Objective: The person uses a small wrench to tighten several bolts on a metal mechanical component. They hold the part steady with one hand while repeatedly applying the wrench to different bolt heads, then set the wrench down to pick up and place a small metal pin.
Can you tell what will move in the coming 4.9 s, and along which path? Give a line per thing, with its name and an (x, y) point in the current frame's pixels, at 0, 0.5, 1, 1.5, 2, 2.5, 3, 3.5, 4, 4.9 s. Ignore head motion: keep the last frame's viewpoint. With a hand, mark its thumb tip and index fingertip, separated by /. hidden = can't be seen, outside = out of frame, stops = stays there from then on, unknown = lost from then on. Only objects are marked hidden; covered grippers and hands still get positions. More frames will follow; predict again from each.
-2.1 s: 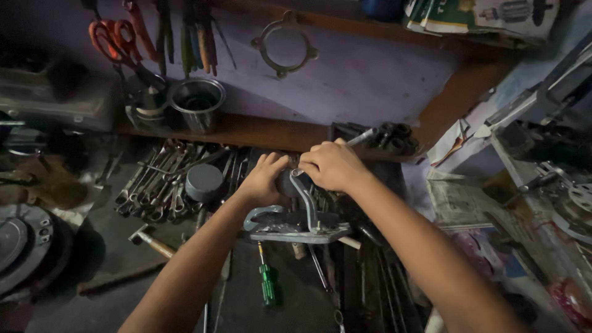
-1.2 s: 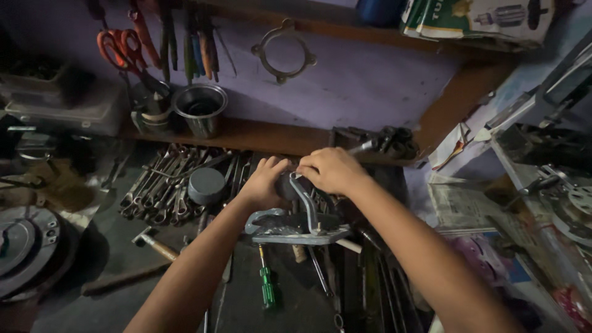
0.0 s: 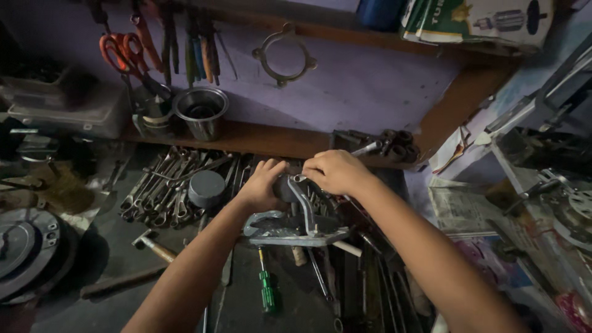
silver ring wrench: (339, 161) (328, 145) (340, 186) (321, 141) (330, 156) (332, 192) (333, 155) (336, 174) (339, 159) (334, 201)
right hand: (304, 173)/(306, 173) (299, 173)/(303, 170) (309, 169)/(311, 174) (299, 174)/(302, 172) (303, 174)/(307, 173) (303, 175)/(304, 177) (302, 171)/(302, 168) (298, 176)/(305, 180) (304, 169)/(307, 167) (303, 175)/(307, 186)

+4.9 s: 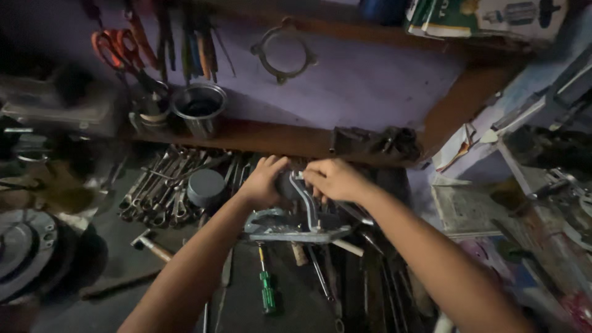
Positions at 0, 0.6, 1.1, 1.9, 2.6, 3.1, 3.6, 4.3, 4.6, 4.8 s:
silver ring wrench: (335, 200) (329, 144) (328, 207) (335, 154) (324, 137) (329, 142) (335, 161) (339, 151) (332, 147) (325, 138)
right hand: (303, 173)/(307, 185) (300, 174)/(302, 170) (292, 173)/(301, 182) (302, 174)/(305, 170) (301, 171)/(302, 169) (300, 165)/(302, 164) (299, 171)/(306, 171) (302, 164)/(303, 162) (295, 169)/(297, 164) (297, 170)/(299, 167)

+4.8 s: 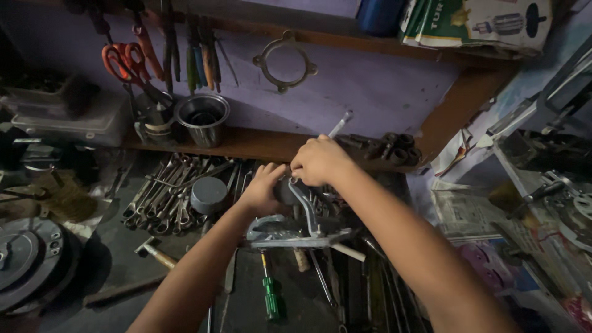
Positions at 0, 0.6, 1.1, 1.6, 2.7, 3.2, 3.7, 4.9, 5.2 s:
silver ring wrench: (323, 145) (329, 202) (339, 160) (340, 180) (331, 152) (330, 193) (339, 177) (324, 148) (331, 170)
right hand: (296, 176)/(298, 174) (293, 179)/(303, 181) (303, 180)/(305, 176) (304, 179)/(310, 179) (305, 184)/(307, 180) (293, 177)/(299, 180) (308, 170)/(311, 175) (301, 180)/(302, 176) (299, 179)/(304, 178)

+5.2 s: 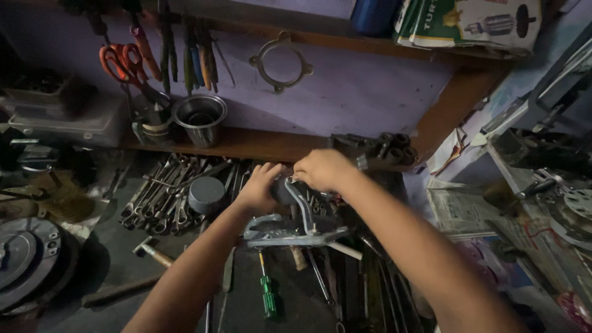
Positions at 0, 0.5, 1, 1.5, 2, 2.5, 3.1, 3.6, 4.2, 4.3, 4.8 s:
silver ring wrench: (328, 169) (325, 180) (321, 146) (315, 147) (322, 186) (317, 196) (343, 168) (318, 143) (331, 205) (334, 196) (330, 144)
grey metal mechanical component with curved arm and base plate: (293, 216) (286, 214) (292, 216) (292, 219) (287, 216) (280, 211) (294, 212) (298, 217) stops
right hand: (296, 178)/(302, 178) (293, 163)/(295, 172) (291, 179)/(294, 174) (294, 181)/(297, 176) (290, 177)/(293, 179) (283, 172)/(289, 176) (310, 172)/(309, 170) (308, 175)/(308, 176) (307, 184)/(310, 192) (309, 176)/(310, 185) (306, 180)/(310, 175)

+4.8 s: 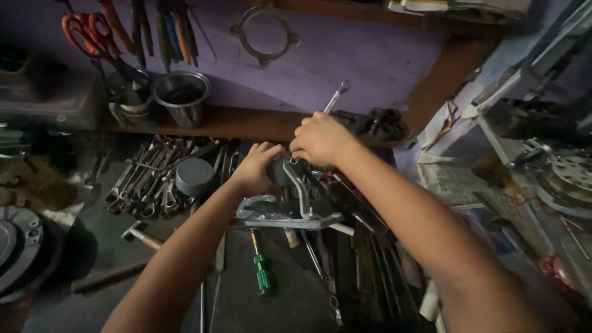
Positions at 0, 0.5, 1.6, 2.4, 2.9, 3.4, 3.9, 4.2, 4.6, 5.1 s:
silver ring wrench: (320, 121) (313, 123) (312, 123) (301, 115) (323, 193) (331, 138) (315, 119) (307, 119) (328, 184) (332, 130)
left hand: (278, 196)/(286, 158) (281, 193)/(282, 145) stops
right hand: (296, 159)/(300, 154) (291, 160)/(291, 157) (296, 160)/(297, 157) (293, 158)/(297, 154) (292, 159)/(298, 165) (296, 158)/(299, 159) (294, 161)/(297, 157) (295, 161)/(298, 157) (294, 165)/(300, 176) (301, 162)/(304, 159)

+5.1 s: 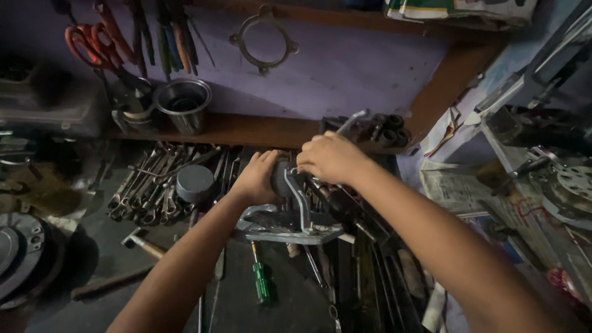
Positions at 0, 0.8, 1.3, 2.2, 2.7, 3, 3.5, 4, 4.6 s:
silver ring wrench: (330, 139) (322, 141) (333, 173) (334, 160) (335, 162) (318, 132) (301, 123) (325, 143) (331, 193)
right hand: (299, 171)/(303, 168) (295, 171)/(304, 169) (299, 172)/(306, 178) (298, 169)/(307, 175) (300, 169)/(309, 173) (291, 174)/(301, 169) (295, 172)/(302, 164) (295, 170)/(302, 169) (300, 170)/(302, 188)

